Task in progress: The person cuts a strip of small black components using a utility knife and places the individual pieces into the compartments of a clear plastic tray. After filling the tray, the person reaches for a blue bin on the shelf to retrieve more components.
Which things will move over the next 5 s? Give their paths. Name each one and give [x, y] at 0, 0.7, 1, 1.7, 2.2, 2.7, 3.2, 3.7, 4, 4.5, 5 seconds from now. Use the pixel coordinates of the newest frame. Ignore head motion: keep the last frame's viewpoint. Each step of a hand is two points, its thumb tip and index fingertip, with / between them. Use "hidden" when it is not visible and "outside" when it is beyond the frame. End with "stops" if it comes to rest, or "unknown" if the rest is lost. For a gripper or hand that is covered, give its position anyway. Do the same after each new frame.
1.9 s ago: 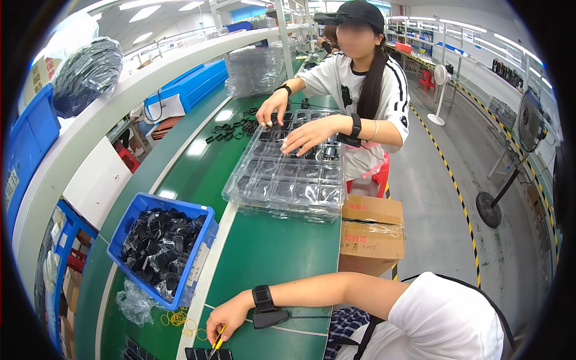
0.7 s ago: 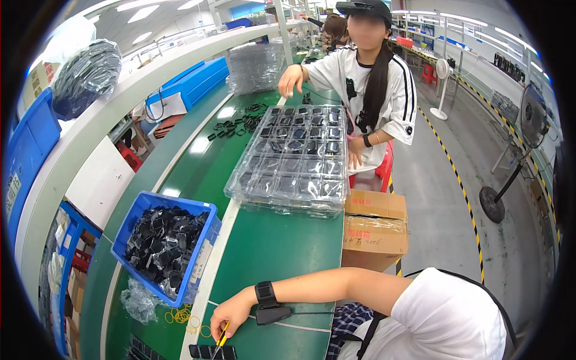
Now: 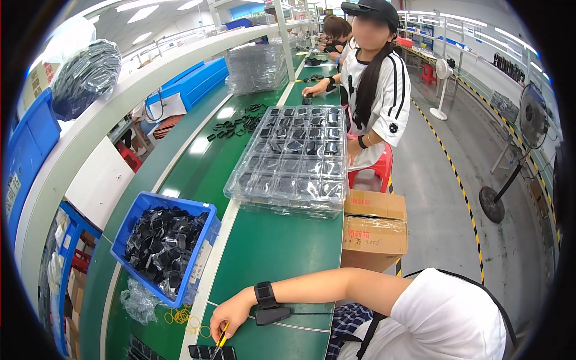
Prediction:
yellow utility knife: [221, 337] [222, 338] [220, 340] [223, 337] [217, 342] [220, 324] [222, 332] [231, 326] [232, 327] [226, 329] [218, 319]
left hand: outside outside outside outside outside outside/[217, 355] [242, 359]/[226, 356] [228, 352]/[221, 350] [223, 347]/[216, 345] [224, 348]/[218, 347] [213, 355]/[208, 355]
right hand: [230, 339]/[219, 342] [230, 339]/[220, 342] [227, 339]/[216, 341] [227, 337]/[217, 341] [229, 340]/[217, 342] [234, 320]/[219, 320] [230, 322]/[219, 324] [237, 324]/[228, 329] [239, 324]/[229, 329] [233, 326]/[225, 334] [227, 310]/[217, 314]

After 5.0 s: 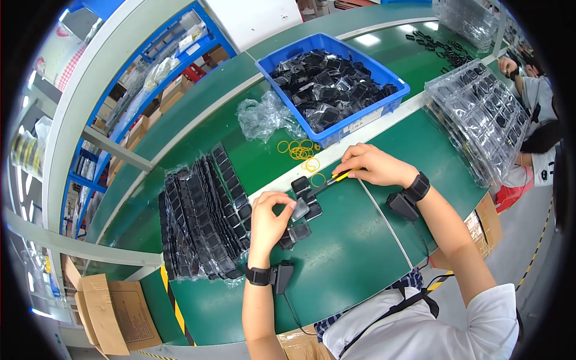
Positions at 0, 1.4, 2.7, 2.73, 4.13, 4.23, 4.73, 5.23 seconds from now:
yellow utility knife: [335, 179] [333, 196] [332, 194] [334, 192] [321, 192] [321, 193] [350, 193] [349, 192]
left hand: [295, 208]/[290, 204] [311, 210]/[306, 207] [308, 206]/[306, 198] [310, 203]/[308, 196] [300, 204]/[299, 196] [297, 200]/[296, 196] [298, 200]/[299, 197] [306, 212]/[301, 192]
right hand: [351, 178]/[338, 174] [342, 197]/[329, 198] [346, 189]/[333, 186] [348, 189]/[335, 187] [321, 194]/[315, 195] [323, 194]/[315, 196] [355, 193]/[345, 193] [357, 194]/[346, 193]

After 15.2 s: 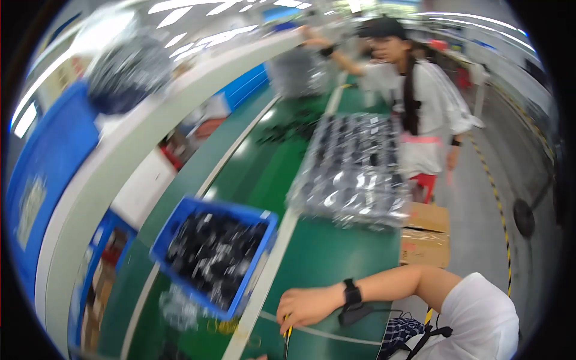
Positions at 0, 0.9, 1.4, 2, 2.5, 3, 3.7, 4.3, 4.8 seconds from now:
yellow utility knife: [288, 335] [287, 335] hidden hidden [283, 301] [284, 305] [280, 302] [274, 307] [274, 306]
short strip of black components: hidden [208, 272] [222, 262] hidden hidden hidden hidden hidden hidden
left hand: outside/[263, 355] [216, 279]/[206, 261] [227, 269]/[226, 251] [227, 273]/[212, 244] outside/[171, 351] outside outside/[215, 352] [401, 301]/[408, 289] [402, 303]/[411, 300]
right hand: [298, 325]/[285, 330] [297, 323]/[284, 328] [284, 329]/[277, 331] [290, 329]/[283, 332] [294, 299]/[278, 304] [296, 295]/[279, 302] [289, 295]/[275, 299] [285, 297]/[273, 302] [284, 298]/[273, 303]

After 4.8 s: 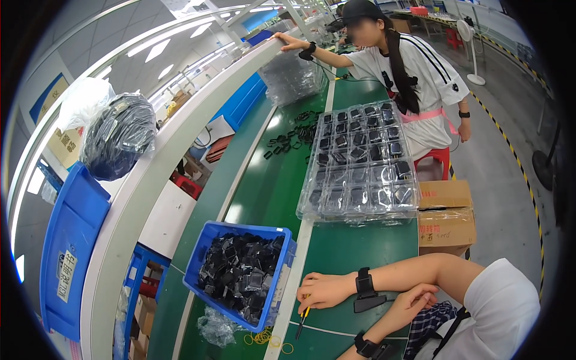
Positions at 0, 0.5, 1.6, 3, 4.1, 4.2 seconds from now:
yellow utility knife: [304, 316] [305, 315] [294, 282] stops
right hand: [313, 307]/[303, 312] [314, 306]/[303, 312] [296, 288]/[295, 289] [296, 281]/[292, 280] [298, 283]/[296, 285] [298, 283]/[296, 285]

